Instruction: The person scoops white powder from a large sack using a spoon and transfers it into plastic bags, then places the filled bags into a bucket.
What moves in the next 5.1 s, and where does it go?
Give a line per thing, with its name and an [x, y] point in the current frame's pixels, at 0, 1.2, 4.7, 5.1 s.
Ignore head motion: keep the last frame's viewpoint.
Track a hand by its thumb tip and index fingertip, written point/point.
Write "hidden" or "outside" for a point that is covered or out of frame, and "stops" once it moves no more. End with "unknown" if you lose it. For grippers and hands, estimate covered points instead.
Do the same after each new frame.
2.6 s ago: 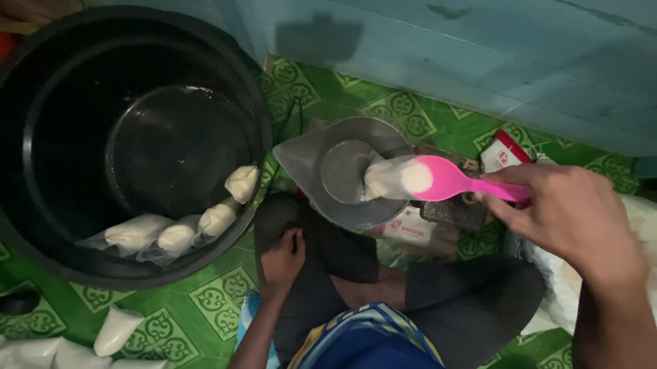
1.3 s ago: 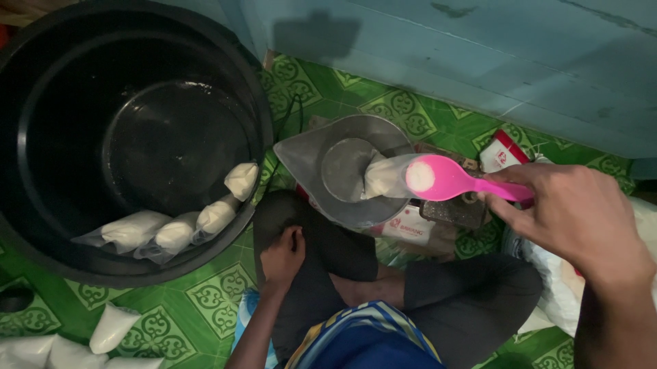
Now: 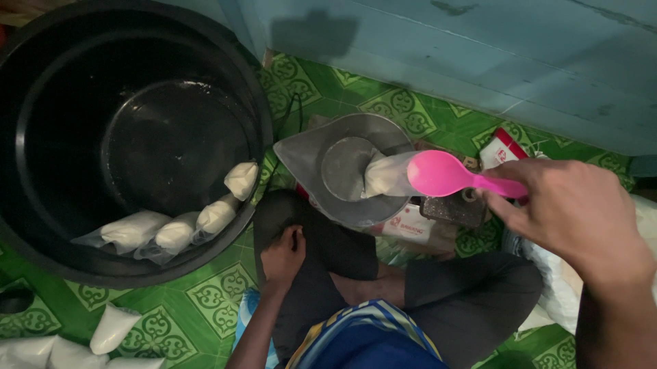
pink plastic spoon: [465, 178] [561, 224] [622, 282] [577, 248]
left hand: [297, 233]/[297, 227] [295, 228]/[294, 222] [259, 217]/[254, 217] [296, 236]/[293, 229]
right hand: [498, 198]/[509, 176] [578, 259]/[589, 240] [624, 317]/[638, 307] [595, 284]/[607, 265]

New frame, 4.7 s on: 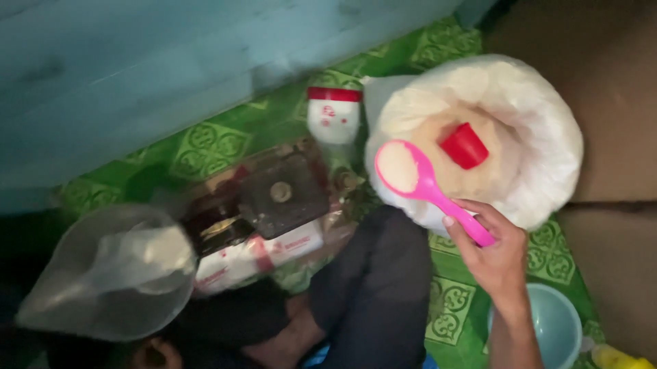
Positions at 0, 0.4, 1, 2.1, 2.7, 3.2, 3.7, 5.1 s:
pink plastic spoon: [429, 190] [335, 209] [245, 227] [209, 237] [224, 224] [229, 226] stops
left hand: [157, 341]/[155, 344] [172, 350]/[165, 346] [176, 361]/[172, 355] [177, 366]/[174, 360] stops
right hand: [451, 225]/[457, 204] [367, 236]/[364, 208] [274, 234]/[258, 211] [227, 246]/[212, 221] [242, 235]/[233, 210] [246, 240]/[241, 210] [256, 237]/[250, 207] [250, 235]/[240, 208]

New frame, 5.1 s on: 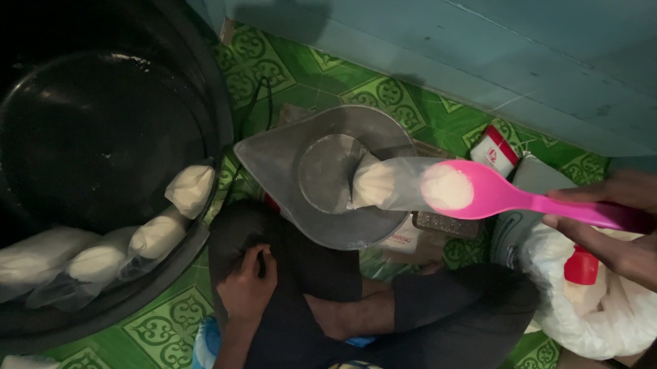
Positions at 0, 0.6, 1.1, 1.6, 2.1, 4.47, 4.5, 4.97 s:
pink plastic spoon: [520, 199] [523, 198] [524, 197] [526, 199] [526, 200] [627, 301] [624, 298] [592, 266]
right hand: [555, 224]/[561, 198] [557, 223]/[566, 198] [559, 221]/[568, 195] [560, 225]/[566, 199] [551, 236]/[564, 206] [636, 315]/[624, 313] [631, 311]/[620, 309] [589, 276]/[586, 272]

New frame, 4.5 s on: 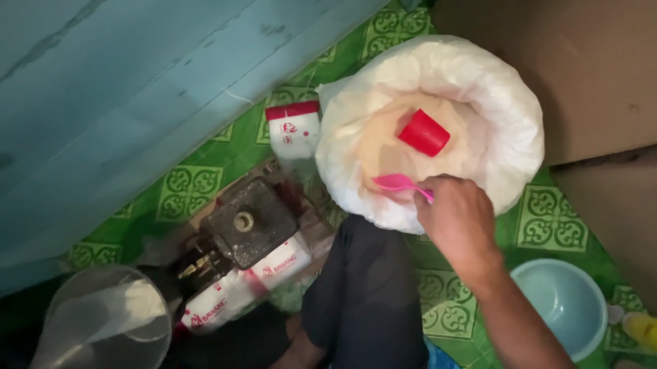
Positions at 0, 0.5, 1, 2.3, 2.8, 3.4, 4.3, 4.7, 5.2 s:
pink plastic spoon: [410, 184] [388, 168] [390, 199] stops
clear plastic bag of white powder: [115, 311] [115, 311] [115, 311] [137, 297] [145, 310] [125, 331] [127, 332] [132, 332] [148, 321]
right hand: [419, 193]/[418, 195] [390, 182]/[392, 176] [352, 236]/[351, 216] [120, 306]/[125, 288] [111, 318]/[118, 304] [76, 342]/[85, 333] [65, 363]/[70, 344] [105, 364]/[106, 361] [121, 359]/[124, 353]

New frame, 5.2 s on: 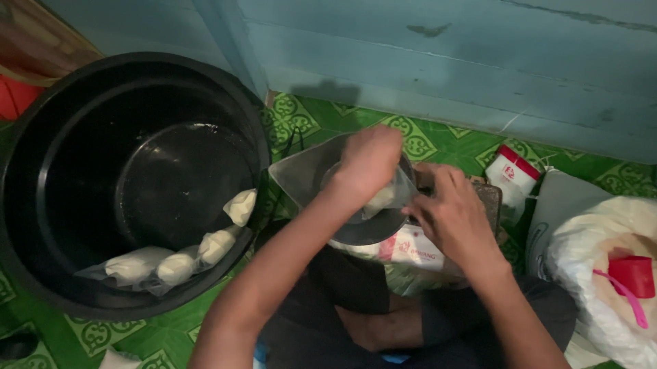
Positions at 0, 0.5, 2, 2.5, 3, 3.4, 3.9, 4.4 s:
clear plastic bag of white powder: [389, 194] [389, 193] [405, 191] [408, 184] [411, 185] [410, 185] [411, 184] [393, 174]
left hand: [390, 159]/[385, 157] [390, 147]/[381, 153] [388, 210]/[392, 191] [400, 217]/[389, 213] [409, 184]/[404, 180] [387, 189]/[382, 183] [391, 187]/[394, 176] [323, 248]/[318, 249]
right hand: [407, 205]/[412, 203] [407, 206]/[409, 209] [421, 193]/[428, 161] [423, 167]/[418, 159] [419, 186]/[430, 150] [423, 199]/[417, 180] [430, 192]/[430, 172] [484, 215]/[478, 215]

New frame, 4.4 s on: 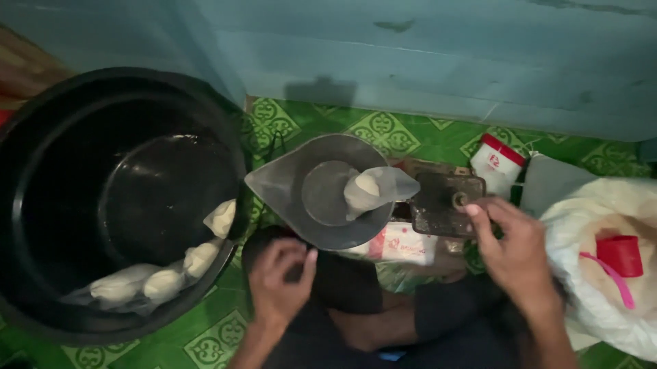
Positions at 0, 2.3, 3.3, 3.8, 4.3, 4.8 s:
pink plastic spoon: [611, 273] [610, 250] [641, 271] [640, 276] [642, 266] [538, 225]
right hand: [471, 212]/[466, 213] [605, 279]/[591, 277] [636, 306]/[614, 305] [629, 308]/[614, 305] [647, 305]/[631, 303] [580, 262]/[573, 256]

